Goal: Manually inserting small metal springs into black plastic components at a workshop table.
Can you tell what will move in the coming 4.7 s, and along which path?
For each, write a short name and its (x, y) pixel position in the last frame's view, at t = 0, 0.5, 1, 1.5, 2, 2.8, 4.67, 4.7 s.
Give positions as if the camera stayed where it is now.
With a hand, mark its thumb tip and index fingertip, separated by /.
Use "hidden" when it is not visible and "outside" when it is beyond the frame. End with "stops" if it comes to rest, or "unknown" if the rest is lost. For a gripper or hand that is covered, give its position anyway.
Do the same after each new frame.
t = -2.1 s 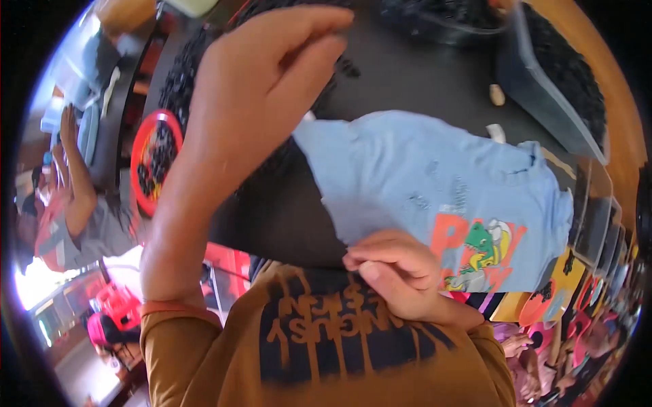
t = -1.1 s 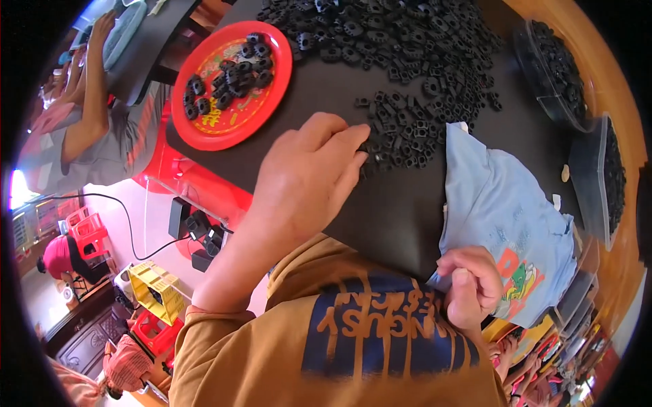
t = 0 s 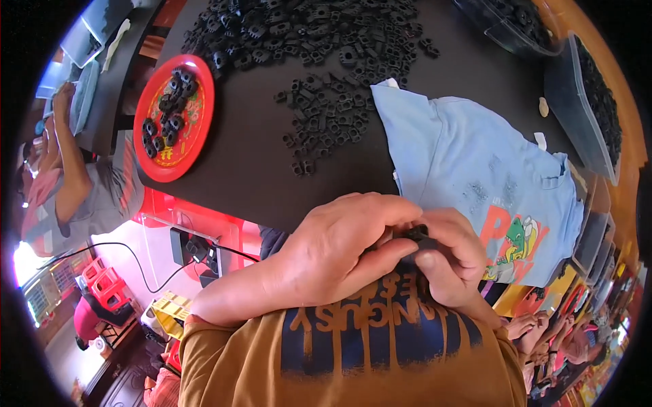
black plastic cord-lock housing: (416, 235) (417, 254) (396, 276) (401, 275) (406, 272) (428, 243) stops
small metal spring: hidden hidden hidden (490, 167) (472, 190) (429, 240) hidden hidden
left hand: (402, 248)/(412, 216) (388, 238)/(404, 226) (479, 161)/(494, 156) (474, 166)/(487, 162) (455, 171)/(462, 164) (403, 240)/(417, 236) (399, 247)/(422, 233) (399, 247)/(422, 232)
right hand: (415, 255)/(418, 221) (413, 265)/(420, 243) (395, 285)/(405, 268) (400, 285)/(408, 267) (403, 283)/(412, 266) (416, 256)/(429, 234) stops

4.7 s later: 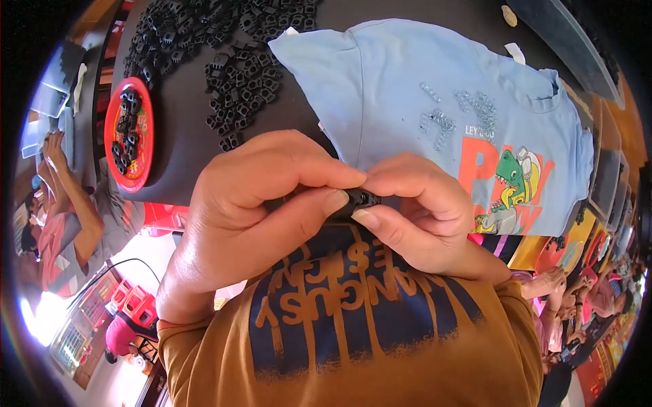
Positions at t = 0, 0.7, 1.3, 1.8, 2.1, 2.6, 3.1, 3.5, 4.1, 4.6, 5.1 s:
black plastic cord-lock housing: (365, 198) (363, 200) (361, 201) (357, 191) (357, 196) (373, 191) (368, 192) (384, 185) hidden hidden hidden
small black plastic plunger: (350, 195) (351, 197) (352, 198) (348, 187) (351, 194) (357, 192) (363, 191) hidden hidden hidden hidden
left hand: (325, 206)/(350, 182) (319, 212)/(360, 196) (330, 202)/(345, 187) (329, 193)/(349, 170) (333, 207)/(354, 173) (361, 192)/(373, 167) (363, 200)/(369, 157) (367, 187)/(370, 167) unknown
right hand: (362, 213)/(363, 188) (356, 217)/(360, 201) (358, 219)/(363, 199) (356, 205)/(359, 192) (356, 210)/(359, 198) (366, 203)/(364, 191) (385, 204)/(366, 188) (400, 198)/(377, 185) (390, 205)/(366, 180) (404, 195)/(384, 178) (390, 191)/(373, 177)

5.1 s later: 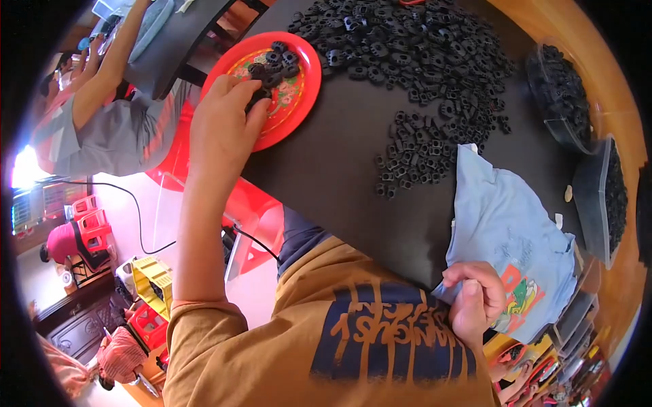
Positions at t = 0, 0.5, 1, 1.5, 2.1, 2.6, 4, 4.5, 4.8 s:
black plastic cord-lock housing: (257, 98) (287, 110) (457, 284) (489, 281) (477, 282) (469, 285) (474, 280) (474, 286) (473, 286)
small metal spring: hidden hidden (517, 236) (516, 239) (490, 280) hidden (474, 279) stops
small black plastic plunger: hidden hidden hidden hidden hidden hidden hidden (385, 192) (402, 183)
left hand: (261, 101)/(255, 85) (287, 130)/(289, 112) (452, 290)/(457, 276) (496, 231)/(511, 227) (463, 269)/(483, 265) (441, 292)/(473, 272) (271, 86)/(270, 75) (369, 176)/(375, 169) (394, 191)/(403, 179)
right hand: (470, 285)/(465, 272) (453, 290)/(462, 270) (448, 295)/(470, 274) (478, 292)/(497, 277) (467, 290)/(485, 278) (454, 291)/(472, 278) (462, 293)/(477, 274) stops

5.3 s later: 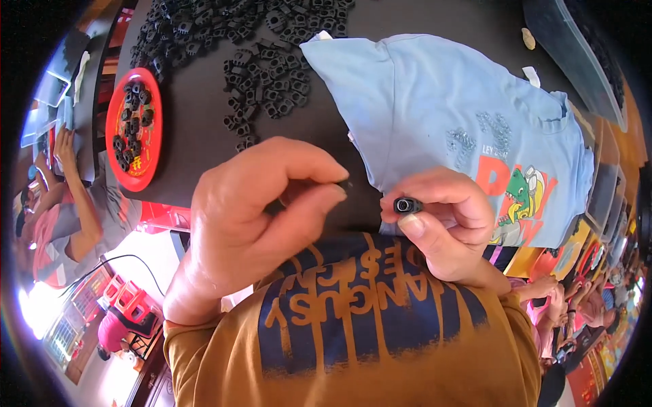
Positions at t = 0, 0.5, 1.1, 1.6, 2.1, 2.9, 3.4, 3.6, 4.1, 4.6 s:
black plastic cord-lock housing: (407, 206) (398, 211) (399, 205) (407, 197) (401, 206) (422, 196) (417, 144) outside hidden hidden
small black plastic plunger: (344, 185) (385, 212) (387, 199) (393, 185) (385, 198) hidden hidden hidden hidden hidden
left hand: (315, 188)/(328, 173) (357, 214)/(387, 199) (364, 205)/(390, 183) (376, 193)/(394, 176) (370, 207)/(375, 201) (391, 202)/(417, 183) (408, 149)/(427, 92) outside (266, 25)/outside (258, 140)/(248, 118)
right hand: (400, 229)/(408, 194) (392, 230)/(401, 204) (391, 222)/(401, 203) (400, 220)/(408, 196) (398, 225)/(404, 202) (418, 214)/(424, 194) (425, 217)/(422, 176) (417, 216)/(402, 186) (423, 216)/(410, 191) (410, 213)/(399, 192)

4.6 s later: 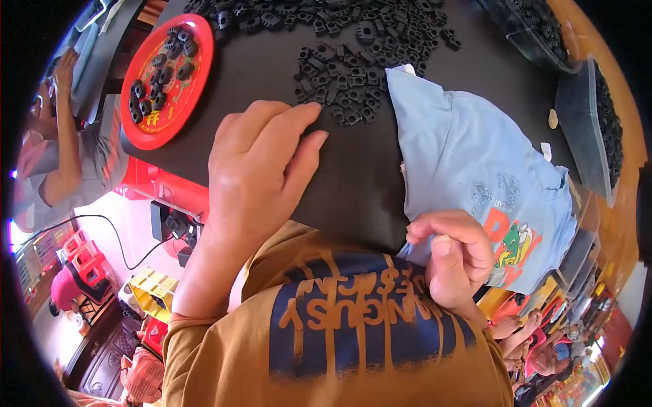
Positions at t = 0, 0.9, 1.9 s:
left hand: (309, 138)/(312, 112) (293, 86)/(314, 76) (325, 192)/(340, 153)
right hand: (437, 244)/(435, 225) (445, 235)/(438, 218) (413, 244)/(422, 213)

